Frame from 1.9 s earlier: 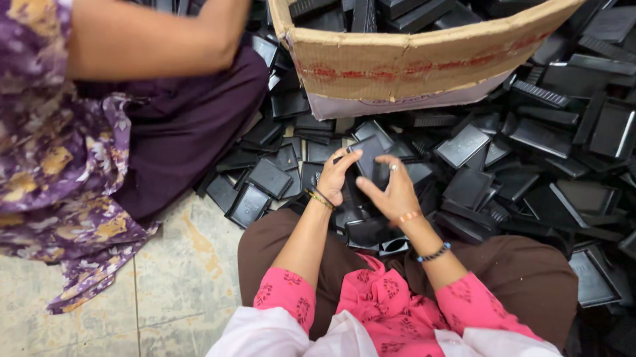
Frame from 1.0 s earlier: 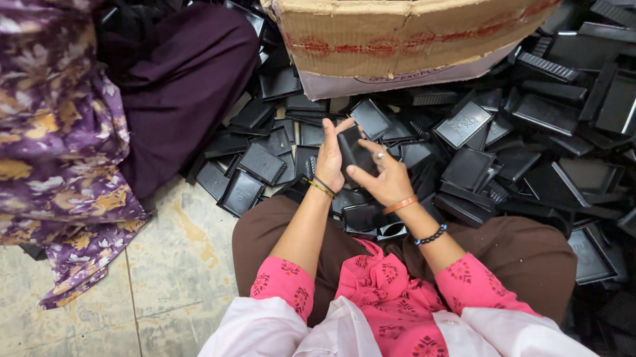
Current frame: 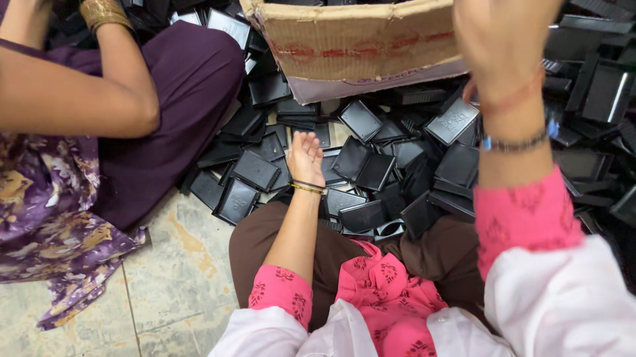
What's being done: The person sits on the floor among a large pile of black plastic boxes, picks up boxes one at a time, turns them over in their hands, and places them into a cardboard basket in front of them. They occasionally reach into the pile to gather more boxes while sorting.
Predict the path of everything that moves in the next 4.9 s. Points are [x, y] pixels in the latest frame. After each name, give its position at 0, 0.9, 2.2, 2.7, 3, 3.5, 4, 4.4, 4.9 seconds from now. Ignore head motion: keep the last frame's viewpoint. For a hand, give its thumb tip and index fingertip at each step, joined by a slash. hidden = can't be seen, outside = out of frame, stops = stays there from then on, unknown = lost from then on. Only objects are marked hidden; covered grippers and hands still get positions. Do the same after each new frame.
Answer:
black plastic box with ribbed side: hidden [302, 144] [339, 156] hidden hidden hidden hidden hidden hidden
black plastic box half: hidden hidden hidden [416, 214] [416, 214] [416, 214] [401, 189] [381, 218] [288, 260]
black plastic lid with logo: [452, 122] [452, 122] [452, 122] [452, 122] [452, 122] [452, 122] [452, 122] [452, 122] [440, 109]
left hand: [297, 131]/[307, 130] [306, 132]/[300, 117] [290, 129]/[320, 141] [288, 127]/[307, 134] [280, 126]/[293, 133] [363, 179]/[347, 155] [351, 208]/[343, 193] [351, 204]/[354, 183] [243, 222]/[278, 216]

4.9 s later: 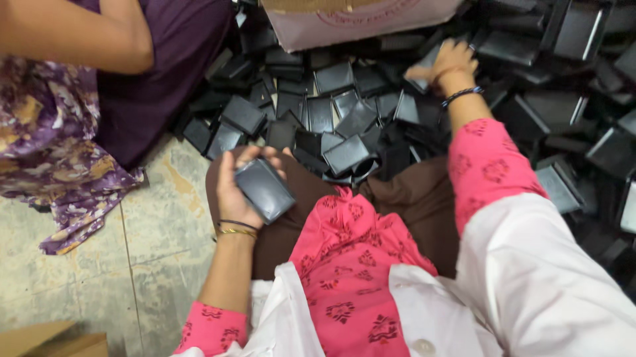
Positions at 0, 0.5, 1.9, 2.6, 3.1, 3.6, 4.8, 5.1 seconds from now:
black plastic box half: [264, 188] [333, 164] hidden hidden hidden hidden hidden hidden
black plastic lid with logo: [427, 67] [443, 89] hidden hidden hidden hidden hidden hidden
black plastic box half: hidden hidden hidden [428, 99] [341, 151] [325, 164] [332, 167] [340, 168]
black plastic box with ribbed side: hidden hidden hidden hidden hidden hidden [436, 114] [351, 152]
left hand: [225, 151]/[258, 149] [303, 119]/[343, 128] [258, 114]/[289, 114] [326, 132]/[332, 137] [343, 145]/[341, 128] [313, 131]/[314, 137] [304, 123]/[340, 134] [317, 119]/[352, 125]
right hand: [408, 74]/[444, 39] [435, 122]/[444, 68] outside [434, 95]/[432, 91] [352, 144]/[356, 141] [412, 90]/[412, 71] [418, 121]/[423, 105] [352, 182]/[355, 145]

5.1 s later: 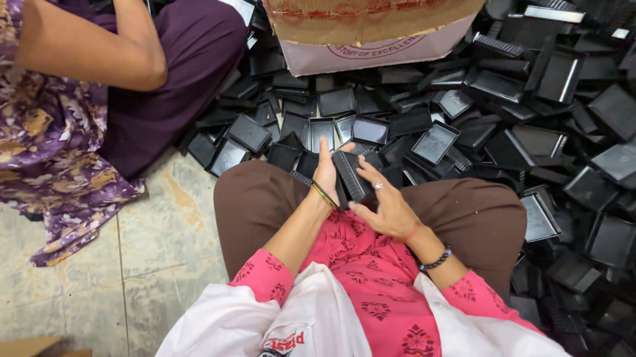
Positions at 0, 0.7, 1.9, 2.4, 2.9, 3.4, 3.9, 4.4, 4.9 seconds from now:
black plastic box half: hidden hidden hidden [426, 174] [360, 203] [340, 183] [334, 182] hidden hidden
black plastic box half: hidden hidden hidden hidden hidden [386, 163] [348, 158] [331, 160] hidden
left hand: [320, 142]/[354, 149] [309, 137]/[346, 145] [273, 132]/[298, 135] [296, 135]/[316, 144] [361, 166]/[374, 162] [342, 144]/[347, 151] [313, 134]/[334, 140] [333, 145]/[330, 129] [289, 122]/[300, 116]
right hand: [355, 206]/[359, 171] [341, 198]/[351, 171] unknown

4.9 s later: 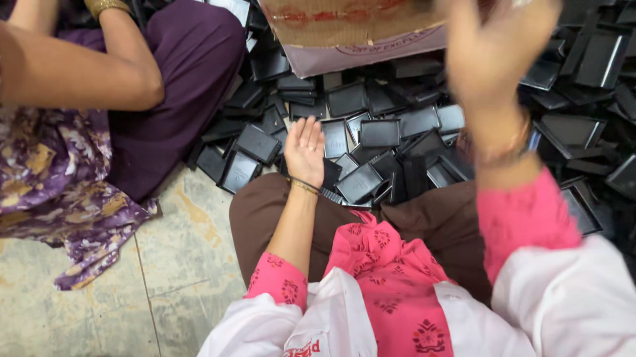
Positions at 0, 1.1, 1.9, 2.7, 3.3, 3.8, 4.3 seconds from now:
black plastic box half: hidden [345, 161] [337, 163] [350, 188] [338, 189] hidden hidden
black plastic box with ribbed side: hidden hidden hidden [367, 160] [337, 170] [411, 25] hidden
left hand: [297, 129]/[307, 121] [328, 136]/[326, 140] [319, 130]/[325, 130] [355, 144]/[359, 144] [298, 137]/[334, 141] [281, 140]/[309, 136] [287, 142]/[303, 140]
right hand: [437, 34]/[441, 32] [419, 107]/[429, 93] outside [371, 174]/[374, 135] [342, 194]/[346, 159] [414, 72]/[419, 53] [344, 143]/[349, 142]

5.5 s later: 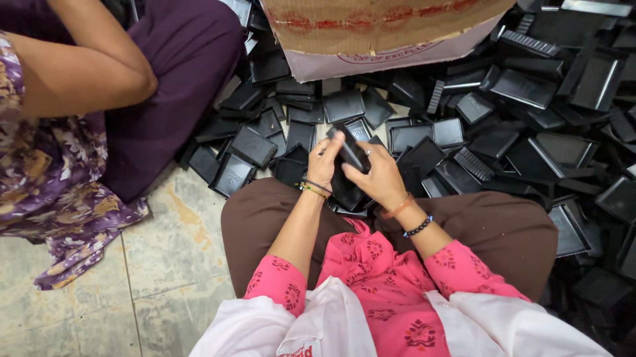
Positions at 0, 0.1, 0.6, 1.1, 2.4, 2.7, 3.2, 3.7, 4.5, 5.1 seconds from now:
black plastic box: [350, 149] [348, 151] [334, 149] [347, 152] hidden hidden hidden hidden hidden hidden
black plastic box half: hidden hidden hidden hidden hidden [471, 104] [370, 163] [378, 181] hidden hidden
black plastic box: hidden hidden hidden hidden hidden hidden [401, 134] [396, 166] [419, 162] outside
left hand: [334, 134]/[340, 132] [311, 133]/[331, 131] [341, 141]/[337, 127] [299, 131]/[334, 123] [294, 124]/[306, 123] [321, 131]/[328, 133] [361, 157]/[374, 140] [369, 142]/[386, 145] [422, 143]/[420, 124] outside
right hand: [347, 165]/[361, 138] [347, 169]/[355, 144] [334, 175]/[341, 146] [348, 180]/[355, 154] outside/[476, 8] [438, 102]/[454, 93] [395, 145]/[406, 132] [426, 182]/[426, 169] [418, 190]/[436, 164] [511, 124]/[530, 113]

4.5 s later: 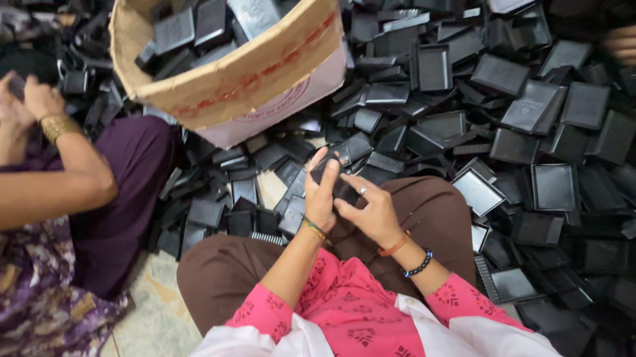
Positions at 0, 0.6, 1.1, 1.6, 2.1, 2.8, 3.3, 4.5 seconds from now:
black plastic box: [333, 178] outside [304, 109] hidden hidden hidden hidden hidden
black plastic box half: [433, 67] [433, 67] [433, 67] [426, 71] [332, 171] [316, 192] hidden hidden
black plastic box half: hidden hidden hidden hidden [426, 61] [329, 179] [313, 187] hidden
left hand: [327, 163]/[327, 149] outside [291, 86]/[281, 88] [325, 115]/[312, 101] [324, 153]/[322, 145] [293, 163]/[317, 161] [321, 181]/[318, 169] [270, 164]/[287, 160]
right hand: [340, 202]/[345, 175] [400, 123]/[409, 109] [328, 117]/[324, 109] [412, 105]/[418, 109] [409, 79]/[420, 75] [335, 201]/[339, 174] [333, 210]/[332, 187] [350, 140]/[362, 128]

